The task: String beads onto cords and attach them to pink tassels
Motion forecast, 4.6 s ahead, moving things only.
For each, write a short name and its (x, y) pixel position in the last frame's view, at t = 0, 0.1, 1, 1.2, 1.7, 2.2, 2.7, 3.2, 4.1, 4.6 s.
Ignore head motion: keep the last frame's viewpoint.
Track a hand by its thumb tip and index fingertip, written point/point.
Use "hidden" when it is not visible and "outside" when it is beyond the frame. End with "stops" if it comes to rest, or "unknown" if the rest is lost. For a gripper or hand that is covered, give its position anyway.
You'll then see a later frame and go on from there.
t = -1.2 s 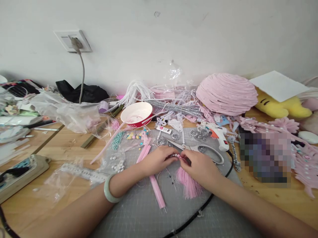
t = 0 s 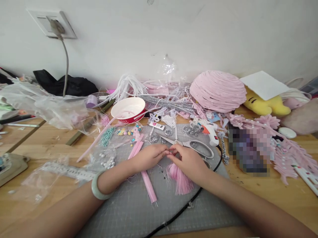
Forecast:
fluffy pink tassel with cord: (181, 178) (181, 178) (182, 180) (181, 180) (183, 181) (185, 185) (188, 188) (184, 185) stops
left hand: (169, 152)/(170, 157) (169, 151)/(169, 156) (170, 152)/(170, 155) (170, 153)/(169, 157) (169, 155)/(166, 159) (164, 153)/(159, 157) (155, 138)/(150, 144) (159, 137)/(159, 142) (164, 175)/(162, 177) (155, 150)/(156, 152)
right hand: (168, 156)/(168, 154) (169, 155)/(168, 154) (171, 156)/(171, 157) (172, 156)/(171, 157) (173, 157)/(171, 159) (175, 159)/(174, 161) (181, 165)/(183, 168) (173, 160)/(176, 161) (168, 152)/(169, 153) (167, 156)/(170, 157)

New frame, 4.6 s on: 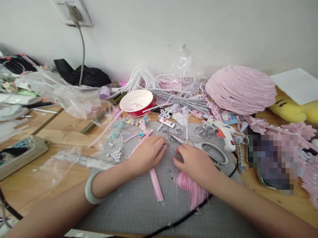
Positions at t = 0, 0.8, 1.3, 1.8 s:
small white bead: (164, 147) (173, 159) (171, 157) (173, 162)
left hand: (165, 150)/(165, 151) (173, 156)/(176, 160) (174, 158)/(174, 156) (176, 164)/(174, 161)
right hand: (177, 156)/(179, 157) (180, 176)/(179, 173) (182, 161)/(182, 173) (174, 169)/(182, 181)

